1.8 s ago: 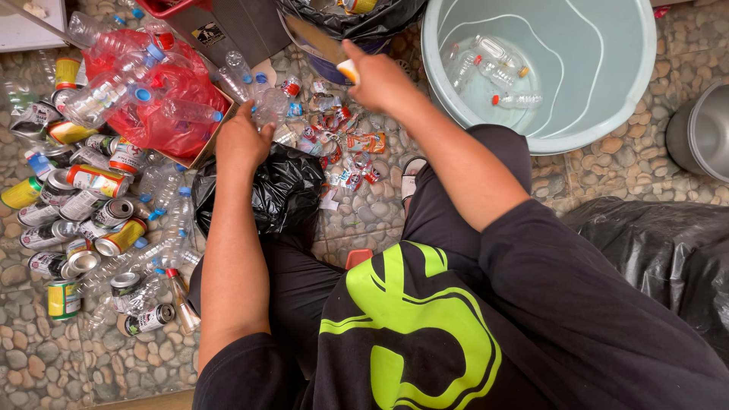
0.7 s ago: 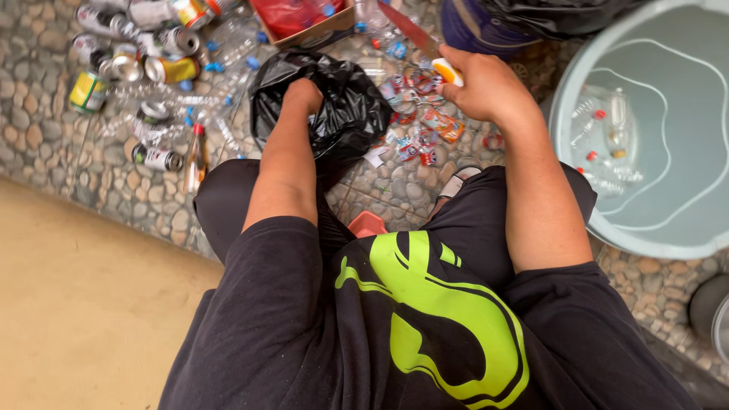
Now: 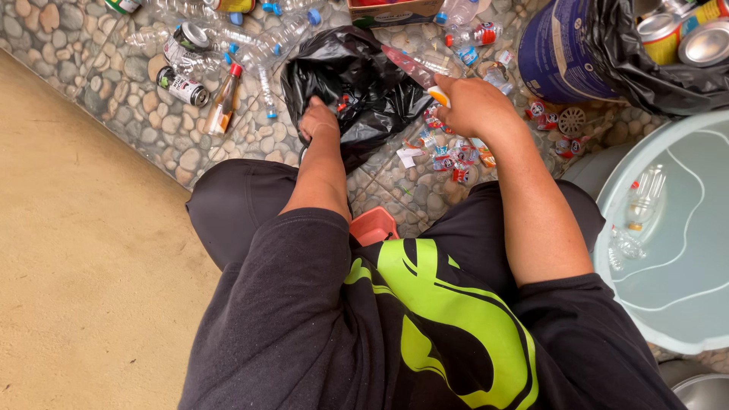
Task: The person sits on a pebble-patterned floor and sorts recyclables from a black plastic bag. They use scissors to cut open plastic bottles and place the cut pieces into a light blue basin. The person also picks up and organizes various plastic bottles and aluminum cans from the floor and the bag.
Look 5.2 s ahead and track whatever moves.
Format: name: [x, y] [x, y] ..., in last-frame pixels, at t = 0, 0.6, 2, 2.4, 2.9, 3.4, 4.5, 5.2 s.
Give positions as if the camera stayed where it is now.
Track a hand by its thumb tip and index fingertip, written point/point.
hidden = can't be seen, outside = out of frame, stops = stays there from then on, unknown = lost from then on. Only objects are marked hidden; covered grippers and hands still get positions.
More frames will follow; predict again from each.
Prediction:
knife with white and yellow handle: [418, 77] [427, 74] outside [579, 34] [545, 58] [573, 65] [669, 51] [636, 31]
small black plastic bag: [353, 93] [359, 93] [382, 82] stops
clear bottle with red cap: hidden hidden outside outside outside outside [570, 113] [576, 72]
left hand: [330, 118]/[314, 108] [344, 102]/[341, 100] outside outside outside [543, 27]/outside [526, 110]/[571, 81] [568, 85]/[575, 58]
right hand: [439, 115]/[439, 75] [445, 112]/[446, 73] [540, 72]/[585, 22] [574, 117]/[587, 72] [534, 138]/[552, 96] [553, 120]/[576, 86] [624, 105]/[720, 42] [568, 119]/[687, 40]

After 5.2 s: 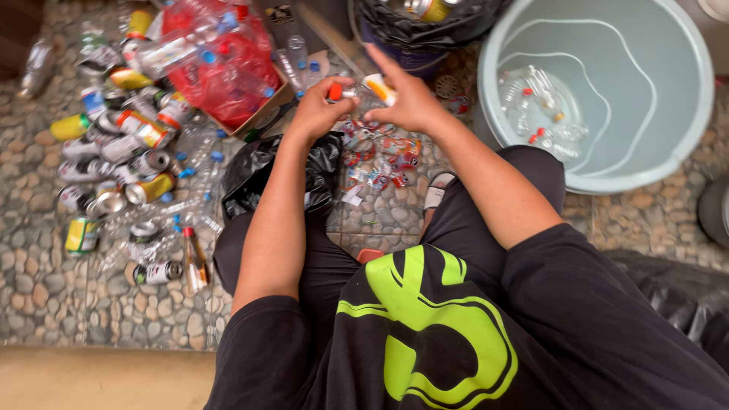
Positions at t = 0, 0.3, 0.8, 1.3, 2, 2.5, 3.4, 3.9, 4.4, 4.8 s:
knife with white and yellow handle: [347, 55] [408, 53] [589, 61] [365, 69] [294, 72] [310, 49] [592, 32] [369, 25] [325, 79] [331, 67]
small black plastic bag: [273, 177] [273, 177] [273, 177] [266, 179] [258, 178] stops
clear bottle with red cap: [345, 93] [402, 93] [550, 85] [489, 101] hidden hidden hidden hidden hidden hidden
clear bottle with blue cap: hidden hidden hidden [311, 134] [311, 142] [335, 123] [535, 83] [561, 94] stops
left hand: [356, 101]/[351, 85] [376, 68]/[384, 81] [374, 94]/[363, 82] [298, 162]/[296, 156] [295, 135]/[295, 126] [327, 129]/[322, 122] [411, 54]/[415, 50] [295, 107]/[291, 105] [316, 103]/[304, 78] [321, 111]/[311, 100]
right hand: [369, 118]/[374, 40] [413, 122]/[425, 44] [553, 86]/[590, 52] [393, 109]/[392, 71] [340, 114]/[335, 85] [350, 100]/[337, 78] [554, 59]/[581, 26] [401, 98]/[389, 78] [366, 109]/[355, 100] [370, 107]/[363, 97]

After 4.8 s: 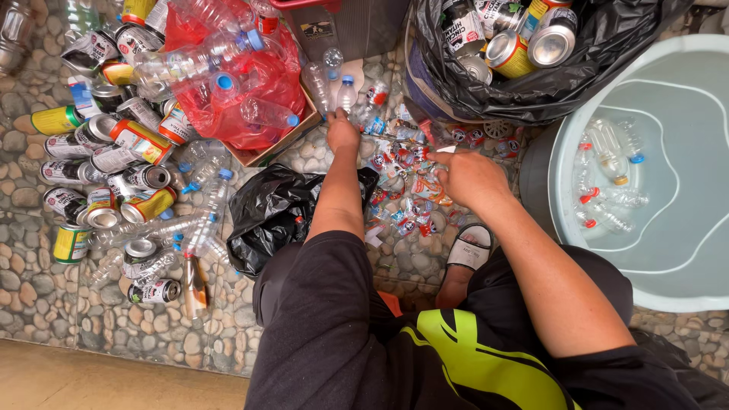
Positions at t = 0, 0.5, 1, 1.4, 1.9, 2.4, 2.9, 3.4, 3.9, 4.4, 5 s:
knife with white and yellow handle: [410, 142] [406, 145] [441, 124] [567, 155] outside [433, 178] [405, 159] [407, 147] [415, 199] stops
small black plastic bag: [285, 211] [285, 211] [285, 211] [285, 211] [285, 211] [285, 211] [285, 211] [285, 211] [285, 211] [285, 211] [301, 249]
clear bottle with pale blue cap: [346, 95] [342, 102] [386, 127] [462, 154] [650, 224] [622, 171] [622, 171] [622, 171] [622, 171] hidden hidden
ribbed clear bottle with blue cap: [319, 89] [319, 89] [319, 89] [319, 89] [319, 89] [319, 89] [319, 89] [324, 82] [374, 138] [531, 175] [612, 237]
left hand: [356, 126]/[346, 113] [364, 125]/[355, 112] [360, 147]/[358, 141] [422, 169]/[425, 160] [527, 157]/[535, 127] [358, 170]/[350, 161] [345, 128]/[352, 116] [350, 105]/[348, 95] [366, 151]/[375, 119] [367, 201]/[367, 162] [230, 276]/[210, 269]
right hand: [440, 176]/[430, 157] [435, 174]/[425, 154] [429, 158]/[435, 131] [527, 205]/[536, 176] [683, 234]/outside [449, 209]/[444, 179] [400, 202]/[417, 167] [403, 172]/[417, 144] [381, 154]/[382, 123] [552, 193]/[553, 153] [393, 251]/[376, 234]

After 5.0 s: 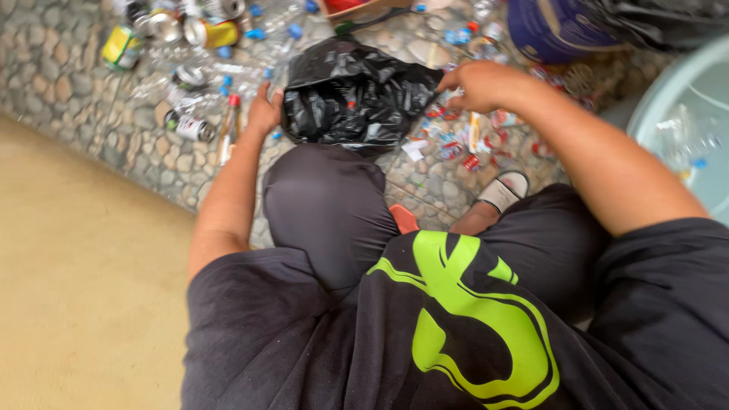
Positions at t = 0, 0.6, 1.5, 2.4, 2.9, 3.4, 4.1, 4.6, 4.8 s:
small black plastic bag: [355, 97] [372, 101] [337, 77] [348, 43] [357, 24] [334, 27] [342, 32] [321, 45] [321, 31]
left hand: [283, 90]/[267, 80] [327, 129]/[326, 125] [296, 81]/[308, 93] outside/[281, 1] outside [251, 37]/[218, 9] [320, 99]/[265, 56] [307, 64]/[305, 59] [303, 58]/[321, 56]
right hand: [453, 106]/[443, 87] [347, 150]/[354, 112] [359, 26]/[351, 23] [396, 43]/[393, 42] outside outside outside unknown

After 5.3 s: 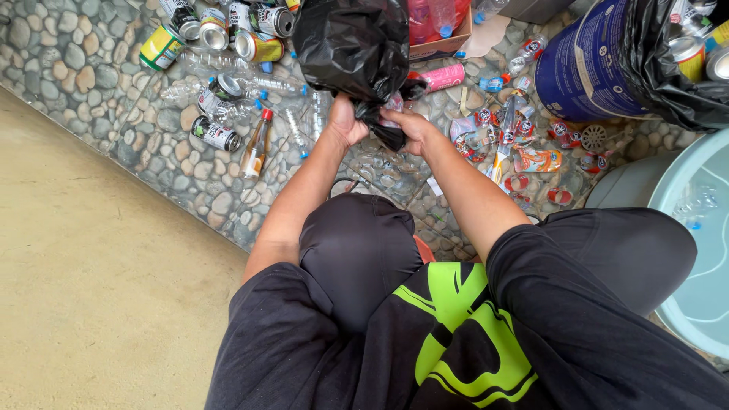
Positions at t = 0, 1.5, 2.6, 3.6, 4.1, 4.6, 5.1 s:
knife with white and yellow handle: [503, 142] [503, 142] [503, 142] [451, 139] [434, 146] stops
small black plastic bag: [355, 59] [311, 71] hidden [420, 27] [441, 39] [478, 37] [475, 46]
bunch of cut bottle labels: [473, 139] [473, 139] [473, 139] [473, 139] [480, 152] [481, 129] [489, 125]
left hand: [356, 80]/[379, 81] [299, 72]/[313, 64] unknown
right hand: [384, 110]/[379, 116] [366, 104]/[388, 64] [538, 130]/[547, 124] [432, 173]/[452, 156] [452, 171]/[491, 163] [442, 161]/[474, 130] [475, 137]/[476, 131]

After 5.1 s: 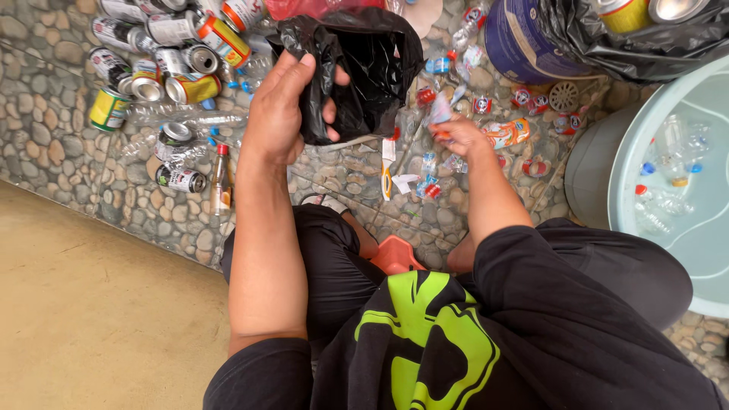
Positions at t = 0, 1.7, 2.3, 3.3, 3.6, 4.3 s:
small black plastic bag: [353, 74] hidden [389, 67] [412, 72] [433, 56] [445, 34]
bunch of cut bottle labels: [440, 114] hidden hidden [397, 88] [425, 64] hidden
right hand: [431, 128]/[431, 121] [451, 150]/[479, 140] [420, 178]/[416, 168] [434, 76]/[434, 56] [540, 124]/[569, 122] [563, 108]/[610, 84]

